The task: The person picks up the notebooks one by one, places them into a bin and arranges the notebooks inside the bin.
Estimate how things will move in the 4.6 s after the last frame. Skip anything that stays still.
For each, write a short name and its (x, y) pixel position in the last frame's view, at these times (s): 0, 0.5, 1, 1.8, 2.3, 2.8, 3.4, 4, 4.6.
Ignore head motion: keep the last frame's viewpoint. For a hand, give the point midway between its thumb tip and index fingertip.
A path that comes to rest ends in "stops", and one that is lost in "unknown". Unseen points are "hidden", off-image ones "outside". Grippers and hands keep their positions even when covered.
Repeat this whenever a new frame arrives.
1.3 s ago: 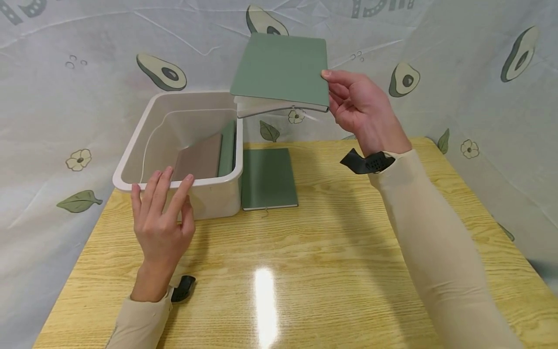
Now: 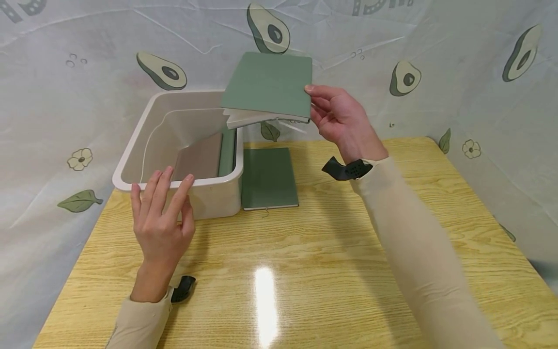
green hardcover notebook: (269, 86) (248, 94) (227, 107) (200, 122) (202, 125) (203, 131) (207, 139) (198, 157) (198, 157)
right hand: (302, 88) (280, 95) (256, 105) (224, 119) (223, 121) (219, 124) (218, 130) (201, 127) (205, 119)

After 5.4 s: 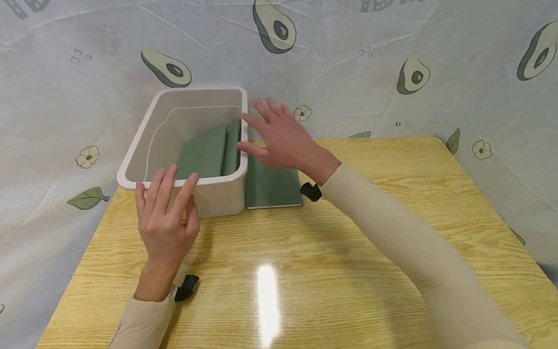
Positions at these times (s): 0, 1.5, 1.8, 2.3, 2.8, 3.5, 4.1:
right hand: (236, 132) (273, 137) (268, 153) (262, 179) (262, 185) (263, 184) (283, 156)

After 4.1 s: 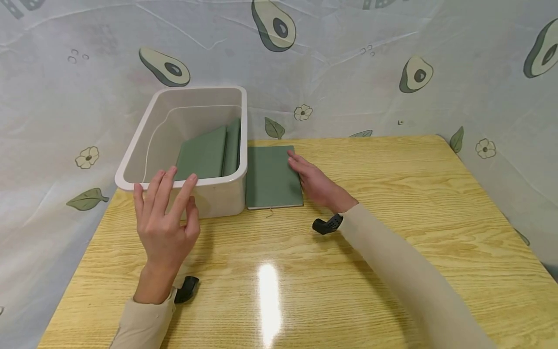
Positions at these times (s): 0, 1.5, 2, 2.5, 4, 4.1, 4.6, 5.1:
green hardcover notebook: (274, 176) (274, 176) (274, 176) (274, 177) (294, 124) (296, 114) (290, 80) (286, 82)
right hand: (283, 156) (305, 160) (290, 174) (289, 175) (316, 119) (318, 110) (322, 80) (314, 80)

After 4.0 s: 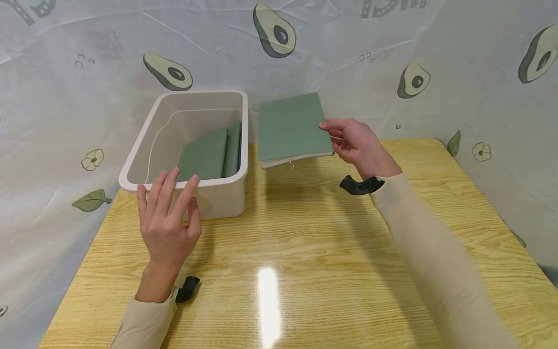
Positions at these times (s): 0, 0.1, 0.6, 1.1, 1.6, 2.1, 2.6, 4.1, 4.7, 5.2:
green hardcover notebook: (294, 128) (295, 118) (290, 85) (286, 88) (274, 89) (254, 100) (221, 107) (210, 130) (213, 141) (203, 155)
right hand: (315, 123) (317, 114) (321, 85) (314, 86) (303, 88) (279, 96) (245, 102) (223, 121) (229, 130) (215, 135)

